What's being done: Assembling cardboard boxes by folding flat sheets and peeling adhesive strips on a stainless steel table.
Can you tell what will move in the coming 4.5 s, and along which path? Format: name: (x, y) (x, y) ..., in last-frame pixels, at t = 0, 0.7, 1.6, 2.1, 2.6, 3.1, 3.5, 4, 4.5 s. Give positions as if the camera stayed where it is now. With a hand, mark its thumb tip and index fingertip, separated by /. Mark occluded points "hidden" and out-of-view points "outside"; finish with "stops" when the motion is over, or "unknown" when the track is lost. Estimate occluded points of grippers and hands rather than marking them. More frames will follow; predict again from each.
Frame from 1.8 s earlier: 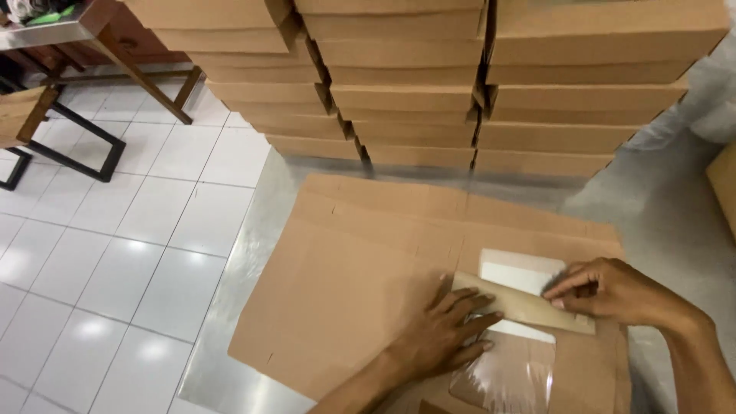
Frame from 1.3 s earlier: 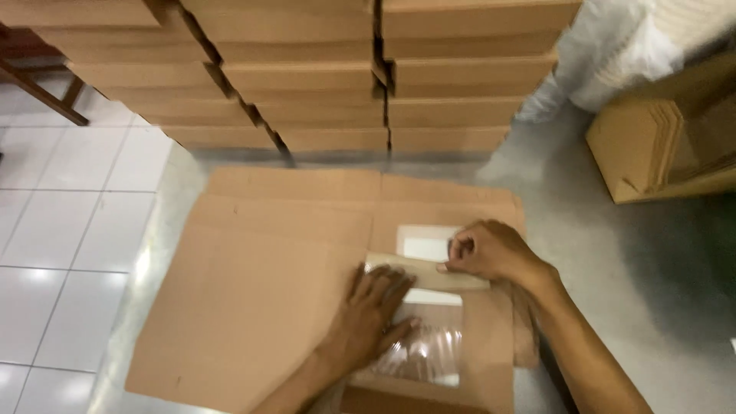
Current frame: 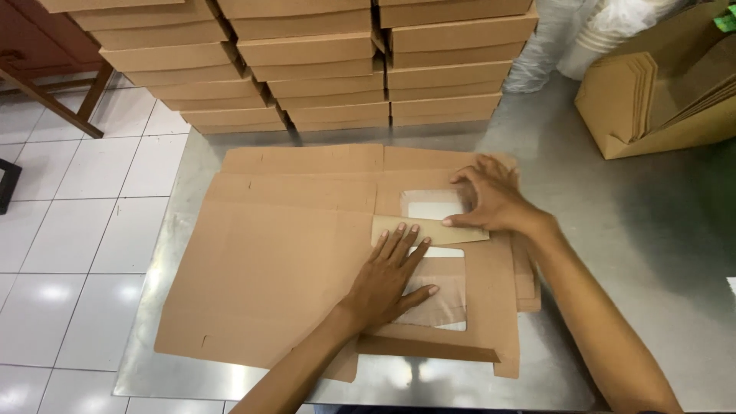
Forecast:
right hand: (446, 225)/(451, 182) (404, 221)/(421, 178) (463, 230)/(478, 154) (487, 228)/(494, 156) (493, 226)/(496, 157) (464, 219)/(466, 159) (472, 225)/(468, 162) (427, 224)/(439, 165) (369, 222)/(380, 176)

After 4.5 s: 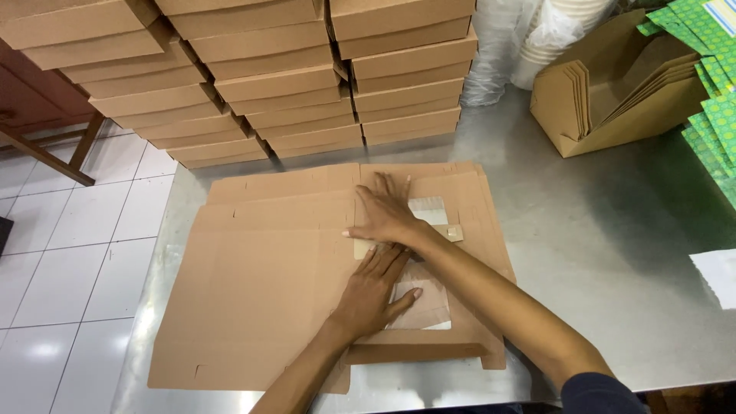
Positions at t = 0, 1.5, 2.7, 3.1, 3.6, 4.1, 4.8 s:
flat brown cardboard box blank with clear window: (330, 287) (326, 286) (314, 232) (356, 283) (349, 291) stops
left hand: (420, 289)/(412, 251) (392, 232)/(390, 220) (421, 267)/(441, 250) (420, 329)/(436, 327) (432, 337)/(434, 343) (439, 337)/(441, 337) (442, 335)/(447, 322)
right hand: (349, 236)/(356, 192) (432, 366)/(412, 344) (436, 222)/(448, 234) (416, 210)/(416, 198) (460, 150)/(432, 185) (436, 212)/(432, 190) (427, 221)/(433, 205)

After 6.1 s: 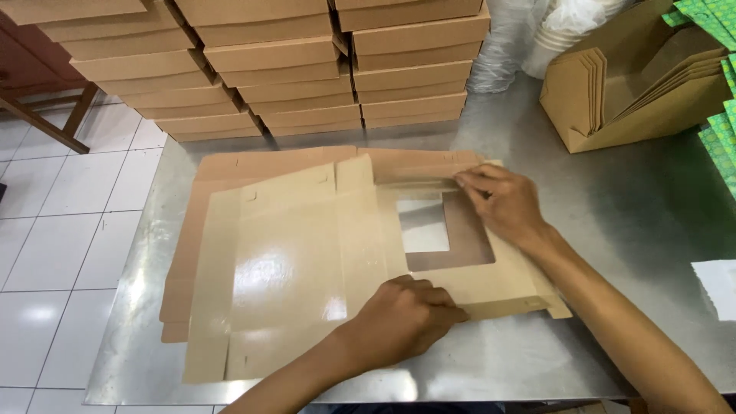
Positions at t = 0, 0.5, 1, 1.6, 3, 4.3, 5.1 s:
flat brown cardboard box blank with clear window: (359, 259) (393, 242) (386, 240) stops
left hand: (451, 316)/(461, 319) (430, 347)/(441, 257) (403, 338)/(404, 279) (393, 260)/(398, 254) (391, 261)/(393, 242) (392, 282)/(393, 249) (380, 265)/(393, 248)
right hand: (458, 185)/(453, 177) (472, 205)/(470, 176) (414, 278)/(406, 238) (421, 272)/(410, 241) (417, 278)/(412, 237) (411, 281)/(394, 237) (382, 282)/(385, 233)

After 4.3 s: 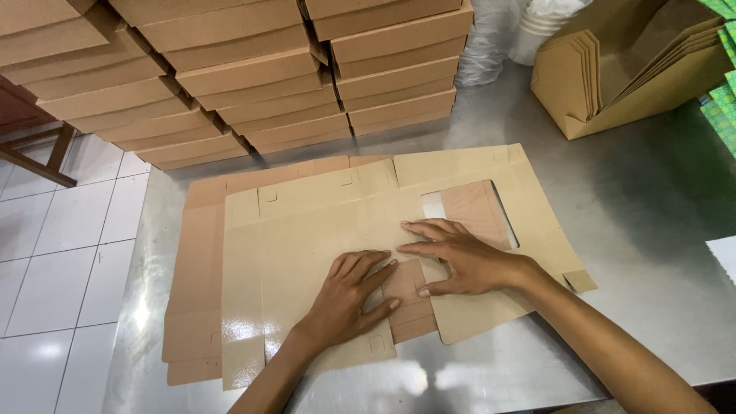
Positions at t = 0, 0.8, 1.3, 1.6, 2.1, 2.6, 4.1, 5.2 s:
flat brown cardboard box blank with clear window: (393, 250) (393, 250) (391, 249) (391, 250) (391, 249) (394, 253) (408, 260) (406, 260)
left hand: (400, 300)/(397, 265) (386, 282)/(397, 263) (386, 285)/(398, 264) (386, 283)/(396, 264) (384, 283)/(397, 262) (383, 289)/(396, 278) (377, 223)/(371, 168) (384, 216)/(403, 181)
right hand: (420, 296)/(397, 251) (389, 299)/(386, 246) (417, 295)/(397, 252) (416, 295)/(398, 251) (384, 295)/(389, 246) (418, 295)/(403, 251) (443, 300)/(423, 259) (446, 300)/(425, 260)

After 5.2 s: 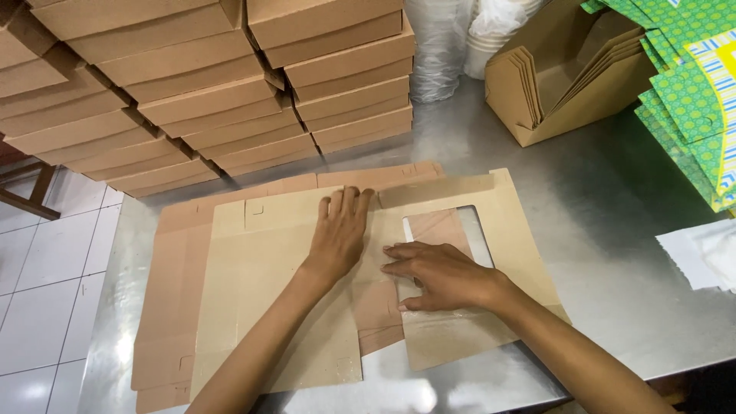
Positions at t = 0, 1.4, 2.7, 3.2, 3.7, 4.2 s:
left hand: (350, 230)/(366, 195) (370, 262)/(370, 237) stops
right hand: (406, 308)/(387, 270) (380, 215)/(387, 194) (389, 210)/(397, 186) (367, 215)/(383, 193) (358, 220)/(370, 207) (381, 214)/(390, 202)

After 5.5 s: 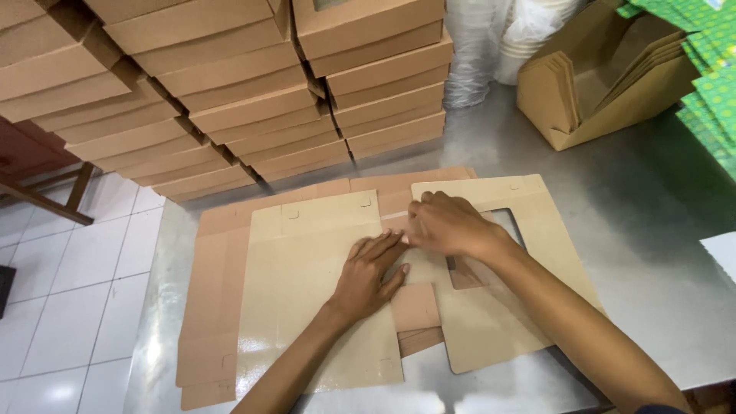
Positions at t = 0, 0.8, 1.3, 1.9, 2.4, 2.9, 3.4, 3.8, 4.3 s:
flat brown cardboard box blank with clear window: (405, 271) (405, 283) (360, 227) (401, 271) (413, 261) (414, 267) (407, 260) stops
left hand: (408, 264)/(409, 243) (387, 223)/(394, 213) (367, 144)/(356, 119) (422, 341)/(426, 323) (418, 315)/(412, 310) (423, 305)/(424, 303) (416, 303)/(411, 280) stops
right hand: (413, 240)/(416, 223) (426, 334)/(410, 322) (439, 332)/(412, 329) (420, 253)/(419, 256) (428, 287)/(437, 289) outside/(423, 366) (438, 310)/(434, 316) (421, 301)/(427, 304) (445, 302)/(428, 254)

